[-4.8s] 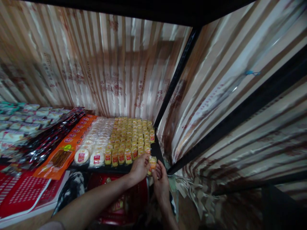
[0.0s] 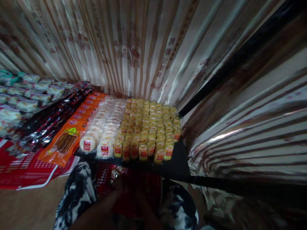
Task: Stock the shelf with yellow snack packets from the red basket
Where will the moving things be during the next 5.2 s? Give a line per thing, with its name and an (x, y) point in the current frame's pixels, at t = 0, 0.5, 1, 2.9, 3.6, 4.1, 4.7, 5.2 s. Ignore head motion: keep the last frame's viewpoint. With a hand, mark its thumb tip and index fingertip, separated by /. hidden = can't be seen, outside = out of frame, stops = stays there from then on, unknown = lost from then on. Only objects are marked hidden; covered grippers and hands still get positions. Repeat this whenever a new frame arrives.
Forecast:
yellow snack packet with red label: hidden hidden (148, 189) (184, 145) hidden hidden hidden hidden

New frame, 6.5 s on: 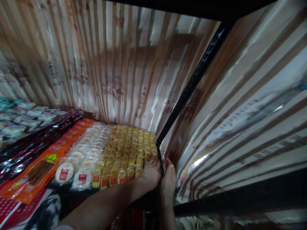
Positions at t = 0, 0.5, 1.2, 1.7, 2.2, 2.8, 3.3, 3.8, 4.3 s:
left hand: (160, 172)/(160, 165) (152, 173)/(154, 163) (127, 143)/(125, 136) (128, 140)/(129, 134) (129, 140)/(129, 134) (126, 133)/(125, 129) (123, 128)/(122, 125) (126, 129)/(125, 125) (130, 133)/(131, 129)
right hand: (172, 164)/(167, 157) (158, 212)/(156, 196) (134, 152)/(139, 143) (129, 135)/(132, 132) (129, 134)/(132, 131) (128, 133)/(132, 130) (125, 129)/(128, 126) (129, 129)/(132, 126) (134, 130)/(138, 127)

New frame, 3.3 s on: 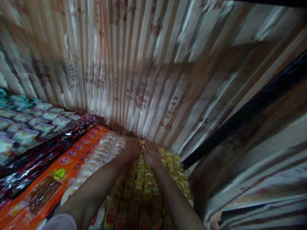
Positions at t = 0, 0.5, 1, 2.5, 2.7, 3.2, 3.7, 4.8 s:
left hand: (140, 145)/(138, 139) (144, 147)/(143, 140) (148, 152)/(149, 147) (142, 197)/(143, 177) outside outside outside outside
right hand: (144, 147)/(146, 142) (149, 148)/(151, 143) (154, 150)/(158, 145) (168, 184)/(170, 168) outside/(192, 228) outside outside outside

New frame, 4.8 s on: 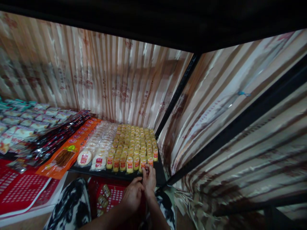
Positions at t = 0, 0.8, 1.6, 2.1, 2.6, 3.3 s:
left hand: (138, 191)/(145, 192) (141, 181)/(146, 170) (141, 182)/(147, 174) (143, 174)/(151, 171) (150, 150)/(154, 148) (150, 146)/(151, 146)
right hand: (145, 168)/(144, 167) (150, 165)/(152, 162) (150, 163)/(151, 160) stops

